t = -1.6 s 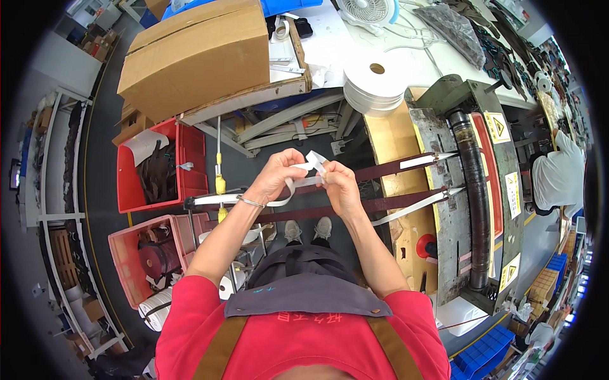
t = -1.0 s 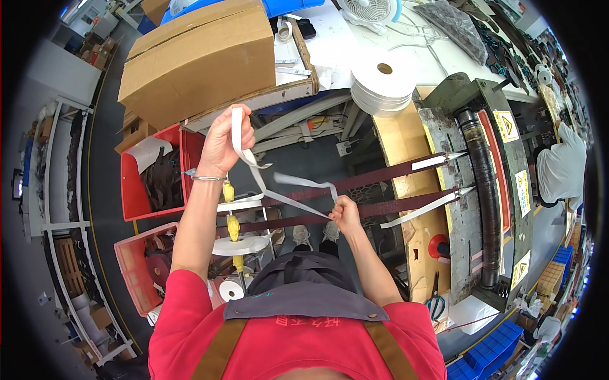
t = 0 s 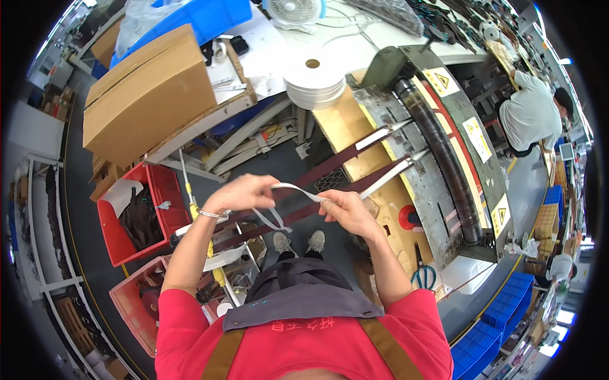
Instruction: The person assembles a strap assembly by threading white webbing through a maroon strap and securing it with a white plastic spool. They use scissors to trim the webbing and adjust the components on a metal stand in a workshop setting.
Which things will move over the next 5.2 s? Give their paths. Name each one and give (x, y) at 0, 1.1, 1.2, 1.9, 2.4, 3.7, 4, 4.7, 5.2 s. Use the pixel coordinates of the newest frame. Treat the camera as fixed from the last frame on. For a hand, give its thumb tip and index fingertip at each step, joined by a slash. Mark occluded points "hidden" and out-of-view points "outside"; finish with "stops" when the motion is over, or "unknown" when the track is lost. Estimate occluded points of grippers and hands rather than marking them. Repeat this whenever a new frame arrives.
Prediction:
teal-handled scissors: (422, 271) (421, 270) (421, 270) (403, 267) (401, 251) (398, 297) (395, 294) (411, 283) (410, 293)
long white webbing strip: (293, 188) (369, 226) (369, 225) (370, 229) (366, 231) (337, 242) (302, 242) (292, 236) (308, 224)
left hand: (274, 198)/(279, 189) (373, 223)/(374, 226) (373, 222)/(374, 224) (373, 226)/(373, 229) (375, 227)/(373, 231) (404, 250)/(407, 243) (405, 245)/(405, 240) (397, 213)/(391, 212) (388, 216)/(384, 215)
right hand: (324, 200)/(318, 198) (417, 289)/(421, 282) (416, 290)/(420, 283) (396, 270)/(386, 262) (392, 248)/(380, 250) (382, 302)/(385, 292) (380, 299)/(382, 292) (399, 288)/(408, 281) (399, 298)/(410, 287)

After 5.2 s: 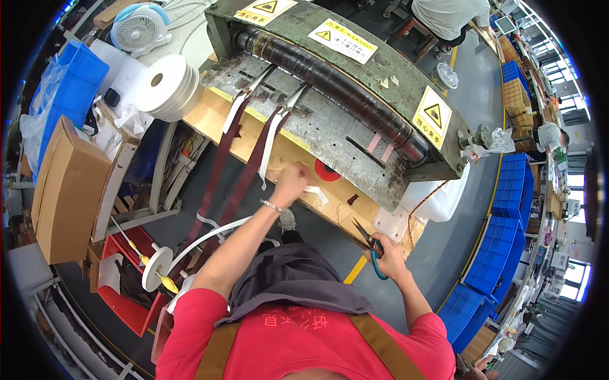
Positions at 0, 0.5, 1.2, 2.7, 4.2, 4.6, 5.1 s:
teal-handled scissors: (373, 247) (359, 232) (395, 233) (367, 210) stops
long white webbing strip: (233, 224) (247, 221) (211, 245) (220, 173) (231, 159) stops
left hand: (310, 175)/(308, 175) (320, 180)/(317, 175) (238, 192)/(246, 213) (210, 154)/(214, 154) (225, 141)/(232, 137) stops
right hand: (366, 254)/(374, 238) (355, 239)/(363, 224) (395, 236)/(403, 224) (238, 127)/(238, 127) stops

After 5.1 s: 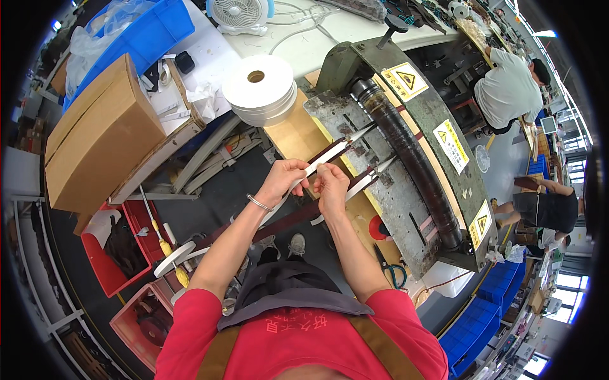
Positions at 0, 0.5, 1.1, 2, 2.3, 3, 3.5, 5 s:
long white webbing strip: (294, 184) (294, 183) (276, 191) (265, 179) (250, 182) (258, 206) stops
long white webbing strip: hidden hidden hidden hidden hidden (224, 269) (236, 278) hidden
left hand: (305, 173)/(311, 171) (305, 171)/(310, 169) (259, 215)/(260, 216) (236, 221)/(238, 215) (208, 216)/(201, 205) (192, 287)/(190, 285) (180, 287)/(183, 287) (175, 289)/(182, 288)
right hand: (321, 164)/(319, 166) (320, 163)/(316, 169) (319, 154)/(315, 166) (230, 252)/(230, 240) (232, 251)/(234, 253) (227, 264)/(223, 262) (250, 266)/(246, 264) (227, 279)/(220, 267)

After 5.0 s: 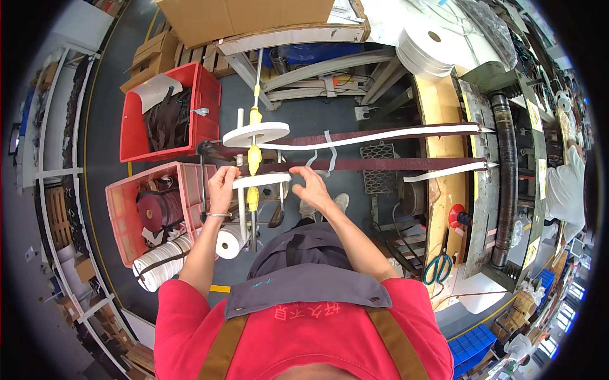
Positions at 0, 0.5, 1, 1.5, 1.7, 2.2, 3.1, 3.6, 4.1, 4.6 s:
long white webbing strip: hidden hidden hidden hidden hidden (287, 187) (276, 179) (269, 174) (206, 187) (303, 180)
left hand: (232, 167)/(238, 171) (230, 202)/(233, 182) (234, 194)/(234, 184) (239, 192)/(239, 183) (252, 191)/(253, 180) (242, 184)/(226, 163) (223, 186)/(208, 173) (258, 177)/(257, 173) (176, 178)/(180, 176) (193, 174)/(192, 170)
right hand: (297, 186)/(294, 171) (290, 178)/(288, 167) (285, 206)/(285, 201) (272, 197)/(272, 183) (272, 195)/(272, 186) (289, 186)/(290, 188) (285, 178)/(283, 171) (285, 179)/(284, 170) (288, 178)/(286, 166) (320, 181)/(324, 186)

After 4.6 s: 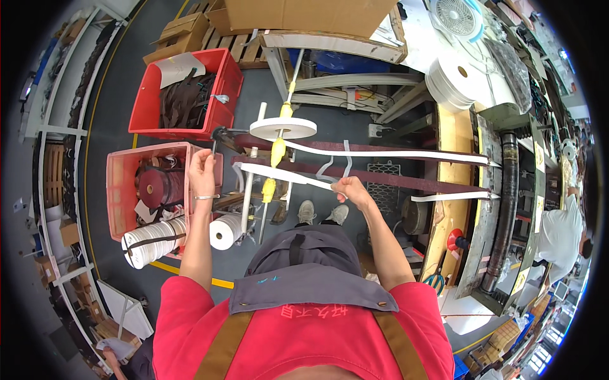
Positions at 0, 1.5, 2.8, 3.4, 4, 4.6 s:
teal-handled scissors: (436, 277) (436, 277) (432, 275) (432, 299) (427, 300) (437, 294)
long white webbing strip: (316, 182) (409, 237) (428, 249) (427, 254) (419, 244) (418, 249)
left hand: (211, 156)/(210, 151) (404, 247)/(421, 226) (425, 251)/(426, 248) (423, 256)/(424, 252) (430, 259)/(434, 259) (428, 265)/(434, 267)
right hand: (333, 187)/(336, 191) (416, 250)/(413, 251) (420, 289)/(427, 284) (428, 306)/(423, 290) (422, 306)/(414, 286) (432, 300)/(422, 278)

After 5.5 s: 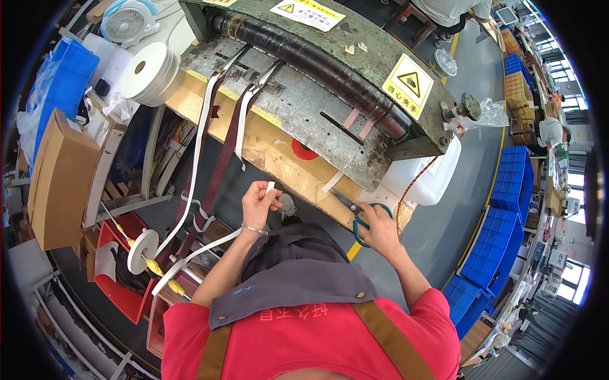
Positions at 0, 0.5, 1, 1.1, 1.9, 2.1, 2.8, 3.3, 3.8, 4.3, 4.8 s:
long white webbing strip: (233, 235) (226, 234) (215, 242) (213, 240) (212, 250) (204, 251) (210, 223) (217, 206) (210, 217) (221, 220) (222, 208)
short white webbing strip: (241, 126) (241, 126) (241, 126) (241, 126) (241, 126) (241, 126) (241, 126) (241, 126) (226, 158) (222, 162) (218, 174)
left hand: (273, 189)/(272, 188) (265, 197)/(265, 196) (247, 208)/(248, 207) (245, 209)/(245, 208) (237, 219)/(238, 217) (227, 221)/(228, 219) (213, 216)/(214, 212) (215, 194)/(219, 191) (208, 207)/(212, 203) (220, 215)/(226, 210) (221, 209)/(225, 205)
right hand: (361, 225)/(361, 205) (361, 187)/(359, 179) (349, 173)/(346, 168) (345, 169)/(341, 163) (340, 178)/(335, 173) (336, 231)/(330, 228) (395, 235)/(401, 236) (250, 153)/(257, 150) (229, 185)/(229, 179) (226, 192)/(227, 181) (225, 196)/(223, 192)

